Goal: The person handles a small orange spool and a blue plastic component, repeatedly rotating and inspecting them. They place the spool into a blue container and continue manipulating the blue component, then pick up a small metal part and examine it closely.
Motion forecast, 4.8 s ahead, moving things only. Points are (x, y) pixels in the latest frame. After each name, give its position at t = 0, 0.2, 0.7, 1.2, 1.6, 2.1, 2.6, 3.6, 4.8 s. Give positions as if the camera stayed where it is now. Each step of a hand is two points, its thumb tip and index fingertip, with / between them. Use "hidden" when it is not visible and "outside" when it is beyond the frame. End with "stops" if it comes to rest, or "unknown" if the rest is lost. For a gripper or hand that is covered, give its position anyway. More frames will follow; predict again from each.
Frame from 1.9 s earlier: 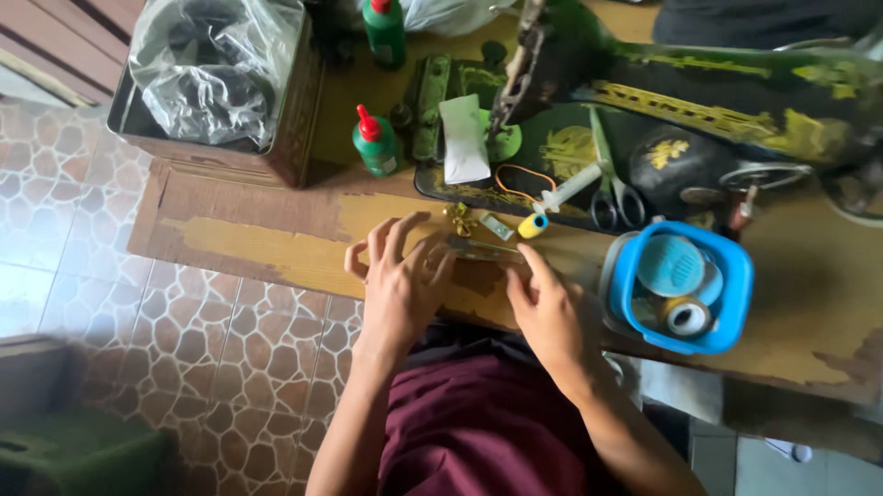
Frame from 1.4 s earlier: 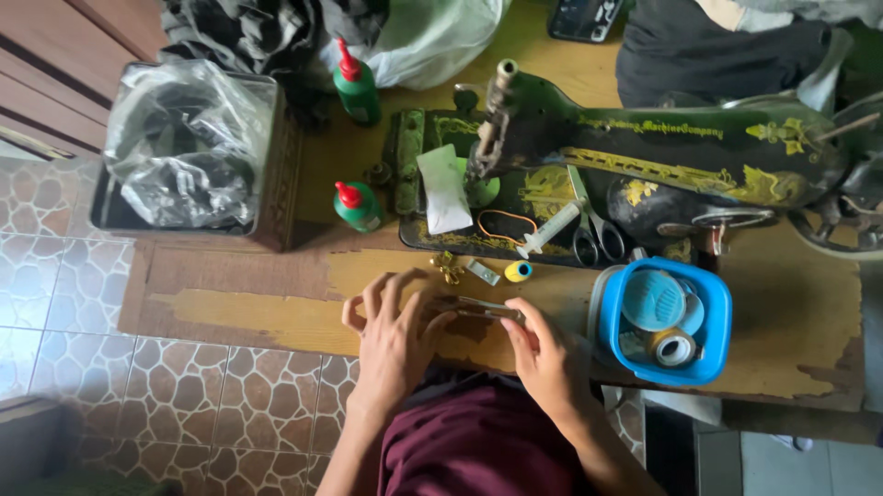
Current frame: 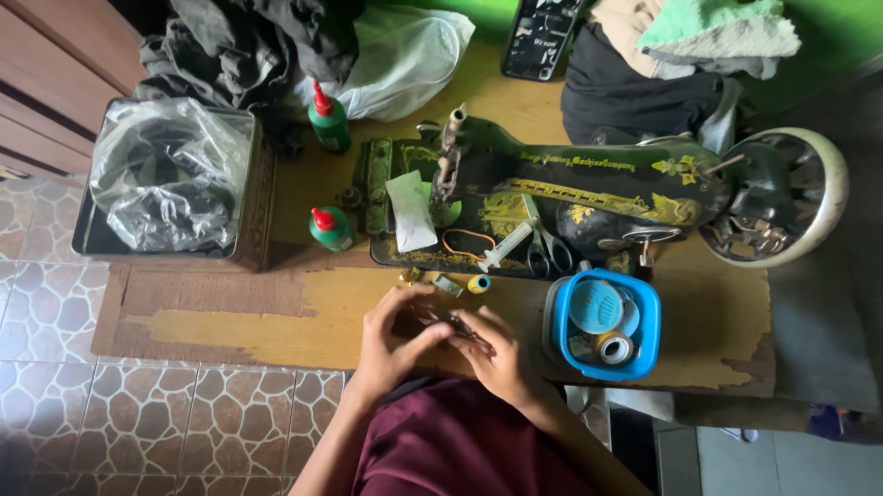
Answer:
left hand: (446, 329)/(433, 294) (447, 329)/(438, 299) stops

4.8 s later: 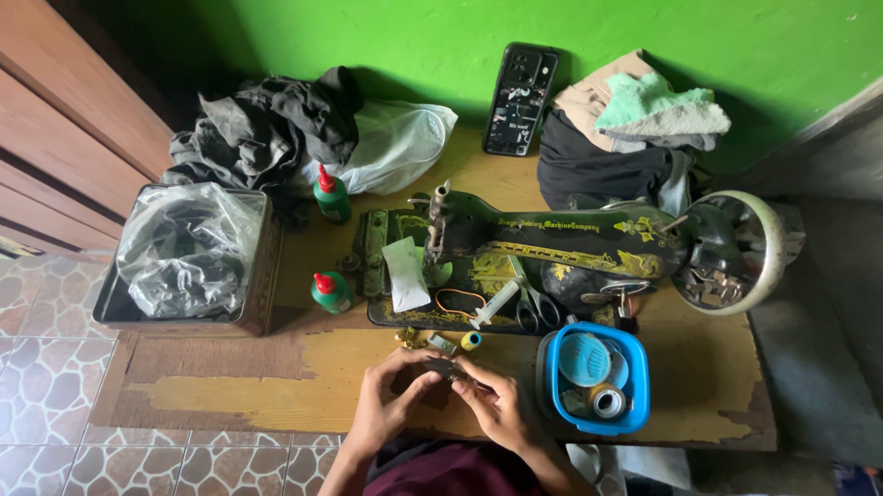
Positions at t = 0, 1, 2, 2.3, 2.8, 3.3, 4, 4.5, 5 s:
left hand: (435, 377)/(437, 362) (436, 373)/(433, 354) (437, 375)/(433, 355) (438, 377)/(435, 358) (441, 391)/(436, 369) (431, 391)/(429, 370) (426, 393)/(427, 368) (417, 385)/(420, 370) (417, 384)/(421, 372)
right hand: (460, 387)/(457, 359) (458, 387)/(458, 359) (457, 387)/(459, 367) (455, 390)/(456, 368) (456, 393)/(456, 375) (454, 395)/(456, 376) (457, 401)/(453, 371) (460, 402)/(456, 380) (461, 399)/(459, 371)

